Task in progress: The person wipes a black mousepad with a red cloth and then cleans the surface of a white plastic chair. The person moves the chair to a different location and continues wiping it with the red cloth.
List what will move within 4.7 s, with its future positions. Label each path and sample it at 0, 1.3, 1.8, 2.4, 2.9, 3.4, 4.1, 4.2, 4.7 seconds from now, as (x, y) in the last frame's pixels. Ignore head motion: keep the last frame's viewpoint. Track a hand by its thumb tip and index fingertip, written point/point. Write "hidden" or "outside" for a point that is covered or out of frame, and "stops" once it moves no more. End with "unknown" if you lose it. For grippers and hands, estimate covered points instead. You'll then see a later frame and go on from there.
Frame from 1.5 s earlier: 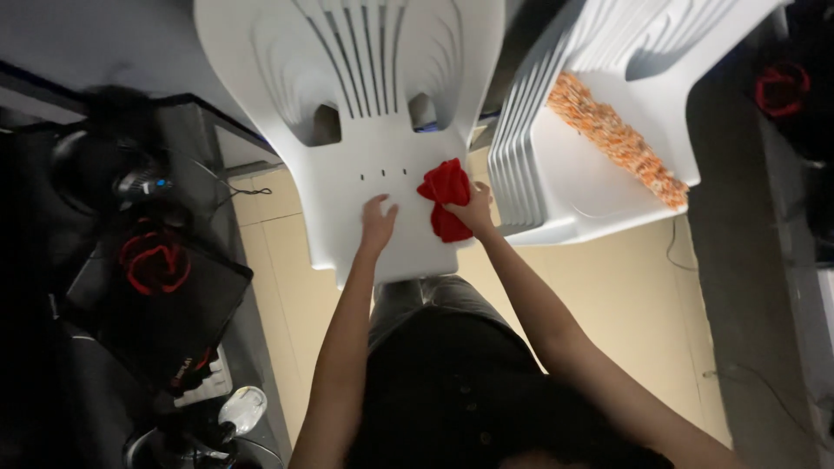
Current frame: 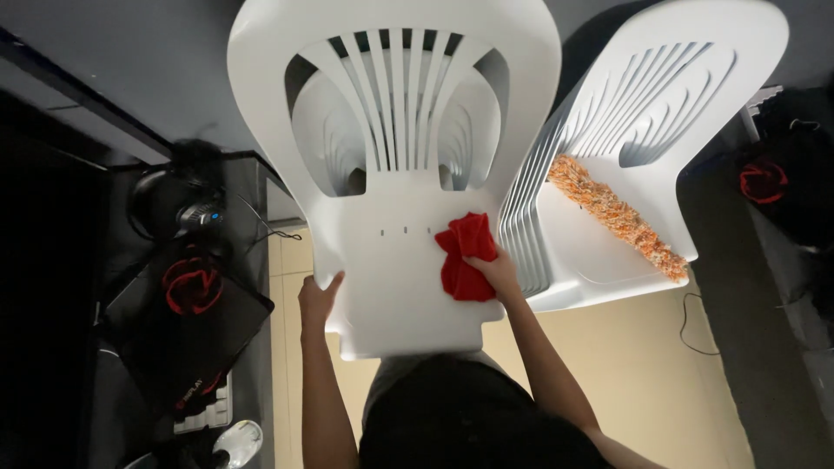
red cloth: (467, 257) (533, 414) (525, 467) outside (398, 468) outside (468, 401) (458, 375) (391, 294)
white plastic chair: (404, 202) (448, 426) outside outside outside outside stops
left hand: (344, 274)/(314, 281) outside outside outside outside outside (462, 416)/(442, 406) (452, 390)/(441, 387) (413, 310)/(419, 297)
right hand: (466, 259)/(475, 243) (534, 422)/(539, 392) outside/(527, 443) outside/(415, 463) outside/(393, 452) outside (473, 387)/(456, 388) (467, 361)/(451, 361) (425, 269)/(388, 274)

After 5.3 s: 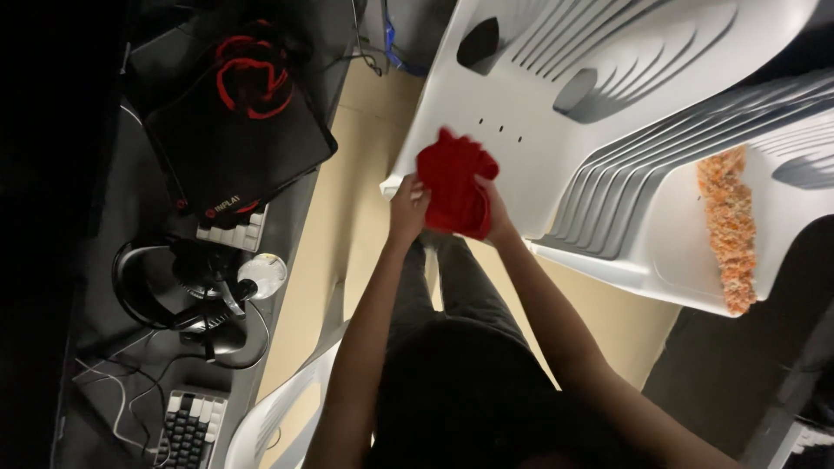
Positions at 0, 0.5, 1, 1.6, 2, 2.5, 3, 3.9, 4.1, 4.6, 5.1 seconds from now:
red cloth: (455, 182) (436, 137) (447, 170) (476, 194) (499, 139) (555, 142) (495, 188) outside outside outside (710, 71)
left hand: (429, 190)/(422, 175) (407, 142)/(393, 128) (437, 154)/(421, 127) (465, 188)/(463, 154) (463, 190)/(464, 159) (526, 210)/(536, 182) (481, 161)/(482, 141) outside outside outside (673, 93)/(695, 48)
right hand: (477, 177)/(453, 174) (427, 155)/(427, 120) (449, 182)/(455, 146) (472, 225)/(470, 195) (487, 162)/(495, 136) (537, 169)/(549, 139) (489, 212)/(486, 192) (470, 20)/outside outside outside (663, 98)/(694, 65)

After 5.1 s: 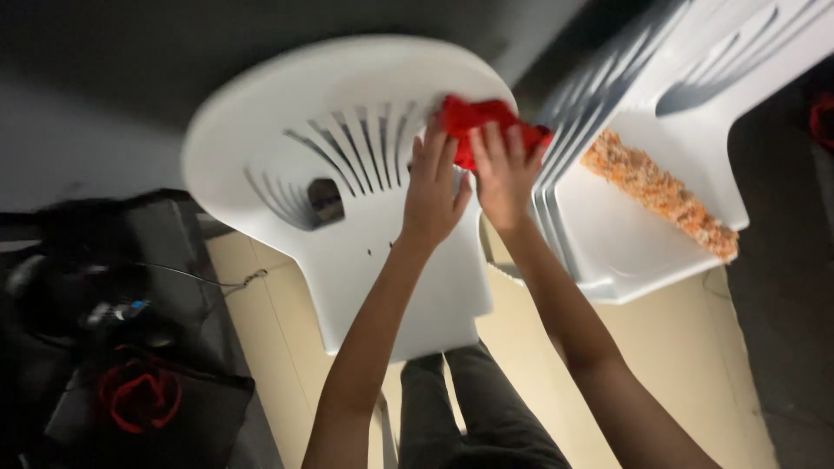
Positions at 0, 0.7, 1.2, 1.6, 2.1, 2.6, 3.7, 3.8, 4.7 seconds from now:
red cloth: (489, 130) (428, 178) (369, 163) (369, 176) (335, 130) (384, 229) (455, 253) (456, 249) (453, 256)
white plastic chair: (380, 215) (380, 215) (380, 215) (380, 215) (380, 215) (380, 215) (395, 208) (394, 204) (388, 219)
left hand: (468, 175)/(452, 135) (400, 220)/(385, 180) (377, 204)/(352, 174) (391, 219)/(358, 190) (354, 169)/(318, 138) (379, 261)/(369, 230) (351, 293)/(328, 294) (349, 287)/(329, 292) (345, 299)/(325, 308)
right hand: (477, 162)/(476, 128) (421, 207)/(400, 189) (381, 189)/(365, 181) (394, 191)/(363, 184) (348, 161)/(332, 147) (394, 258)/(377, 232) (464, 266)/(490, 234) (465, 263)/(491, 238) (460, 272)/(468, 256)

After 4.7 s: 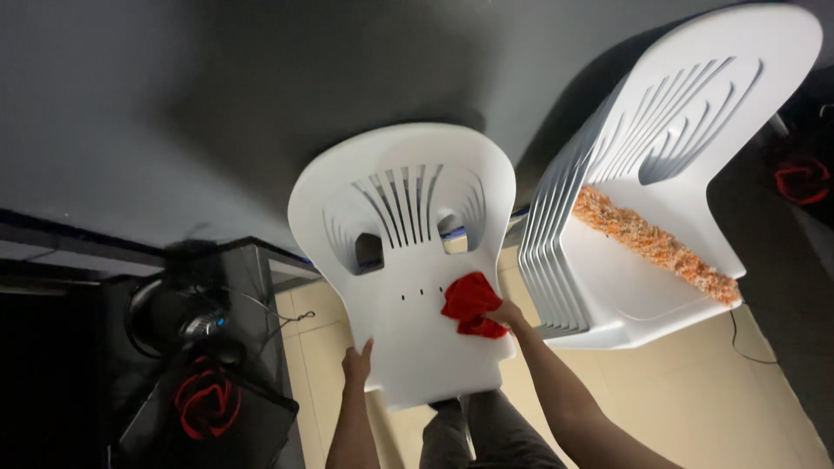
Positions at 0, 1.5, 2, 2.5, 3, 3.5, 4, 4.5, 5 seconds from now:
red cloth: (473, 304) (562, 348) (572, 468) outside outside outside outside outside outside
white plastic chair: (416, 266) (474, 315) outside outside outside outside outside outside outside
left hand: (374, 335)/(356, 347) (426, 444)/(397, 450) outside outside outside outside outside outside outside
right hand: (480, 317)/(487, 305) (575, 365)/(574, 332) outside/(580, 446) outside outside outside outside outside outside

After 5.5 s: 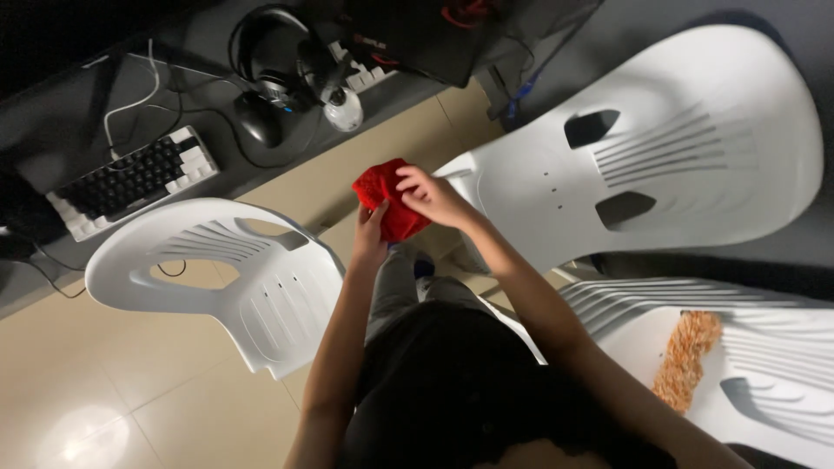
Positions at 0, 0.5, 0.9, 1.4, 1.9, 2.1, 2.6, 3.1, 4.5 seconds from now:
red cloth: (388, 198) (336, 185) (328, 182) (340, 164) (336, 182) (351, 179) (321, 183) (277, 138) (562, 169)
clear spray bottle with black nozzle: (341, 106) (339, 100) (373, 157) (424, 212) (422, 211) (429, 214) (347, 109) (340, 112) (340, 112)
left hand: (382, 200)/(375, 187) (336, 200)/(311, 174) (312, 186)/(315, 173) (316, 166)/(324, 155) (330, 192)/(334, 176) (332, 186)/(332, 172) (286, 175)/(281, 164) (264, 132)/(243, 121) (503, 162)/(505, 155)
right hand: (404, 204)/(399, 174) (315, 109)/(349, 55) (351, 138)/(345, 132) (394, 196)/(390, 194) (392, 198)/(388, 197) (394, 200)/(392, 200) (323, 106)/(339, 71) (333, 134)/(360, 85) (546, 184)/(571, 176)

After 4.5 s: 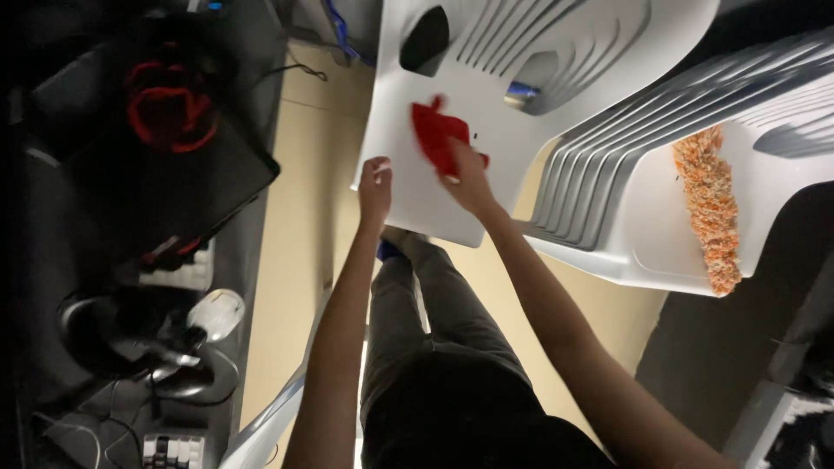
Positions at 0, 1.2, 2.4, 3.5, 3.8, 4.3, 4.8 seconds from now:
red cloth: (443, 138) (464, 98) (489, 191) (384, 42) outside outside (594, 97)
left hand: (389, 169)/(384, 159) (422, 187)/(409, 154) (462, 205)/(468, 181) (353, 56)/(339, 39) outside outside (579, 131)/(588, 83)
right hand: (443, 168)/(458, 135) (458, 129)/(461, 100) (490, 211)/(488, 187) (380, 71)/(357, 58) outside outside (559, 132)/(568, 107)

